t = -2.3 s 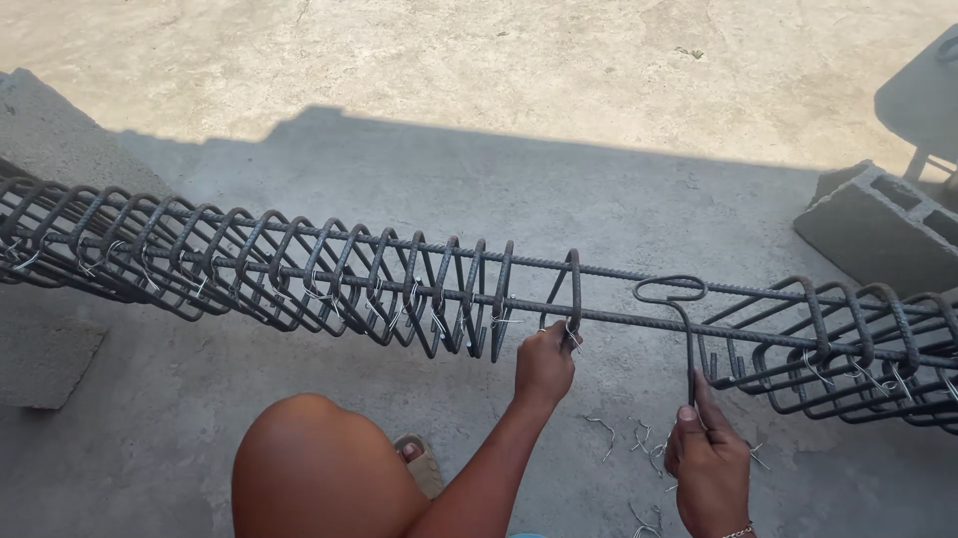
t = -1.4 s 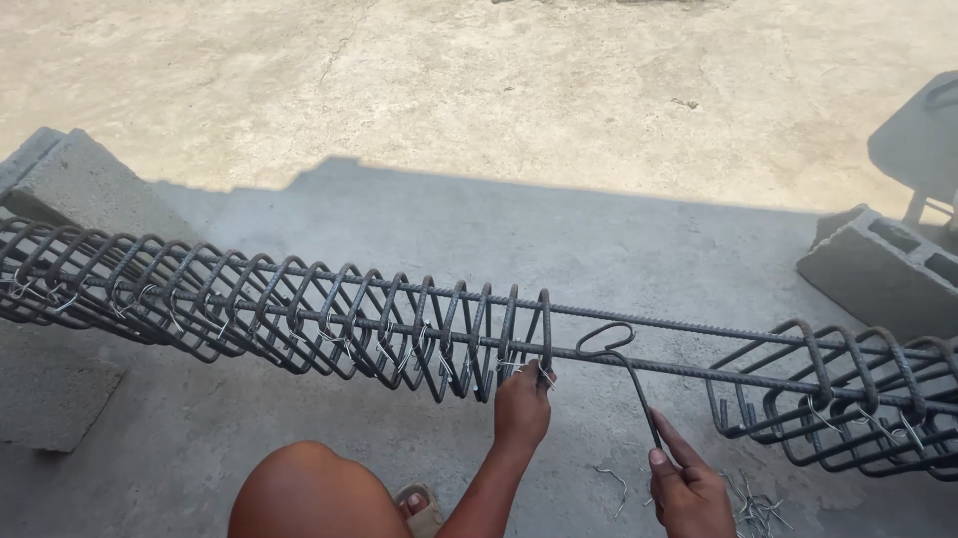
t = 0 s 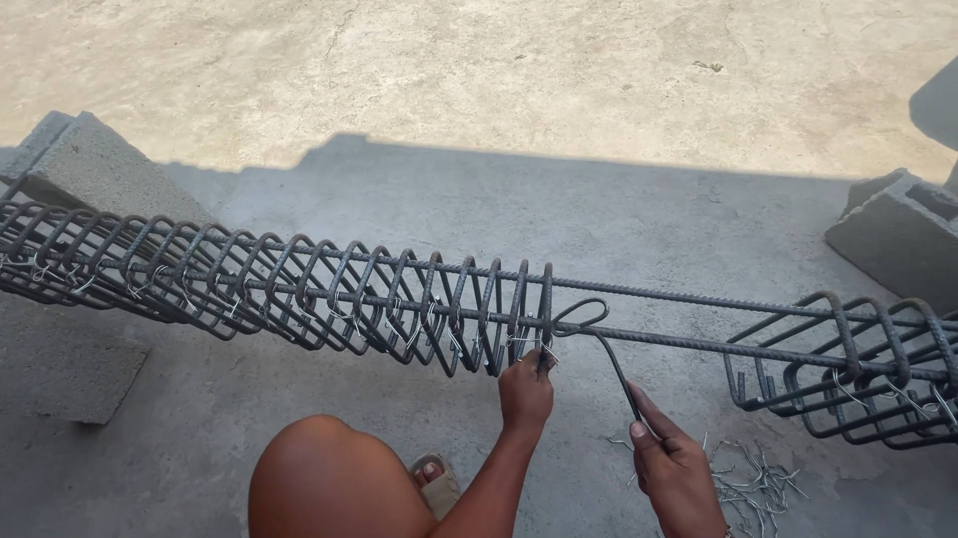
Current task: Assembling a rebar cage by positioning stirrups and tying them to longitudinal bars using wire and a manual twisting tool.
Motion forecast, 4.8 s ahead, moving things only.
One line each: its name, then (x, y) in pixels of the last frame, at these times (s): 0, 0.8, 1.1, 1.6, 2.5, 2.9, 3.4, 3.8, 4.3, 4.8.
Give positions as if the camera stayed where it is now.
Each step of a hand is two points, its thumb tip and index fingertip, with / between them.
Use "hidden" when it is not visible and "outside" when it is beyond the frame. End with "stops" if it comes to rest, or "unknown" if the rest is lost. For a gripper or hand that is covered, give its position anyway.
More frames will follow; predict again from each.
metal wire-twisting tool with looped end: (614, 359) (658, 368) (813, 361) outside outside (955, 408) outside (854, 443) (877, 432) (903, 454)
rectangular rebar stirrup: (789, 351) (789, 351) (789, 351) (789, 351) (787, 353) (757, 350) (746, 352) (741, 358) (728, 356) (716, 360)
left hand: (545, 361)/(552, 360) (547, 358)/(548, 361) (543, 363)/(544, 365) (558, 414)/(557, 397) (794, 395)/(788, 392) (772, 395)/(765, 396) (748, 390)/(738, 397) (734, 393)/(717, 396) (708, 388)/(696, 386) (696, 394)/(689, 391)
right hand: (632, 424)/(629, 385) (675, 437)/(676, 391) (855, 454)/(854, 407) outside outside outside outside (859, 528)/(864, 484) (853, 514)/(880, 472) (869, 534)/(904, 503)

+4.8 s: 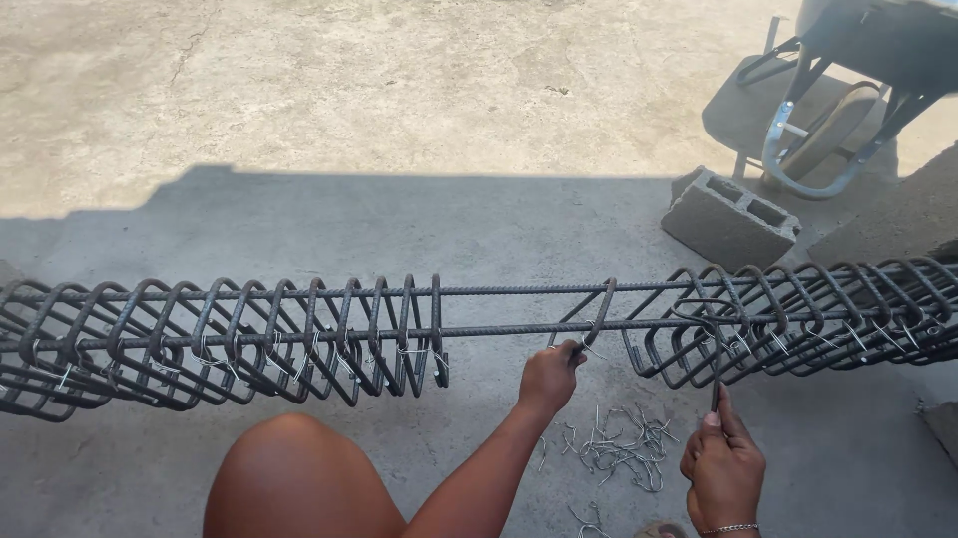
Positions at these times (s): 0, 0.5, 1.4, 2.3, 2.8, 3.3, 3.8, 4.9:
metal wire-twisting tool with looped end: (717, 356) (698, 339) (614, 355) (663, 327) (680, 306) (707, 293) (681, 289) (520, 333)
rectangular rebar stirrup: (591, 321) (571, 316) (554, 311) (548, 316) (531, 316) (519, 312) (505, 311) (494, 310)
left hand: (582, 354)/(576, 353) (568, 348)/(564, 347) (540, 351)/(548, 344) (536, 351)/(538, 350) (531, 352)/(530, 351) (522, 352)/(527, 349) (517, 353)/(520, 350) (503, 346)/(506, 351)
right hand: (708, 418)/(724, 391) (688, 405)/(705, 375) (623, 418)/(626, 387) (661, 384)/(669, 356) (668, 360)/(686, 333) (683, 342)/(708, 317) (653, 341)/(678, 317) (538, 390)/(538, 352)

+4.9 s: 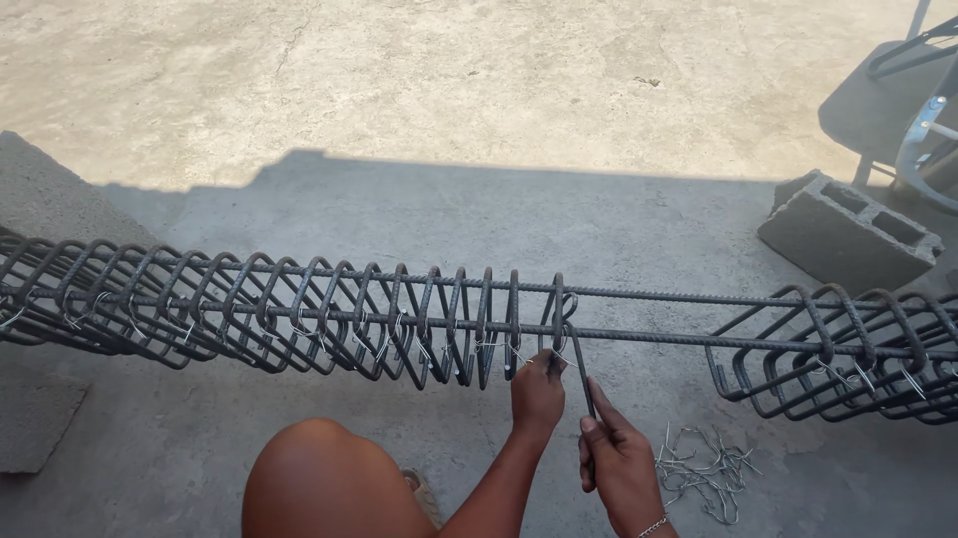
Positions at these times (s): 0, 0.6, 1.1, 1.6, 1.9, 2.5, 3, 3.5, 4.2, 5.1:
metal wire-twisting tool with looped end: (578, 356) (552, 356) (608, 343) (597, 347) (602, 346) (576, 347) (586, 352) (694, 322) (947, 361) (870, 364)
rectangular rebar stirrup: (554, 324) (559, 321) (551, 319) (545, 320) (545, 318) (542, 316) (542, 316) (531, 321) stops
left hand: (561, 363)/(563, 368) (552, 366)/(566, 361) (558, 361)/(563, 363) (549, 360)/(555, 363) (548, 357)/(554, 361) (547, 354)/(551, 360) (542, 352)/(549, 352) (540, 351)/(536, 355) (565, 426)/(558, 410) (810, 382)/(793, 368)
right hand: (592, 422)/(596, 379) (583, 426)/(572, 390) (619, 403)/(619, 376) (608, 405)/(607, 379) (606, 405)/(607, 379) (590, 405)/(591, 376) (598, 407)/(597, 381) (715, 403)/(719, 359) outside (910, 439)/(902, 403)

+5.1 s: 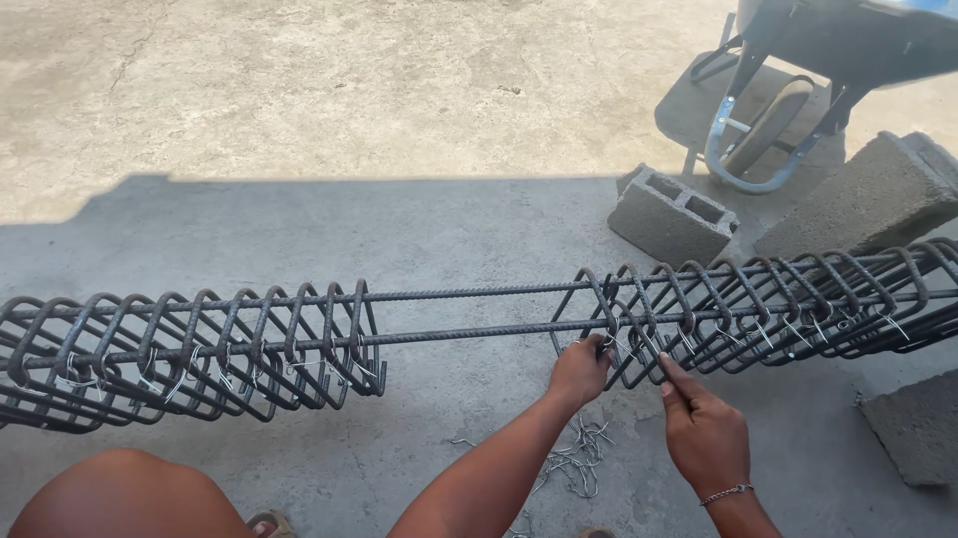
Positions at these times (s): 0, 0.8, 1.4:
metal wire-twisting tool with looped end: (639, 329) (672, 325) (569, 344)
rectangular rebar stirrup: (582, 320) (572, 321) (517, 320)
left hand: (613, 350)/(604, 341) (505, 448)/(514, 437) (426, 480)/(434, 462)
right hand: (667, 388)/(662, 358) (692, 380)/(694, 357) (592, 404)/(597, 384)

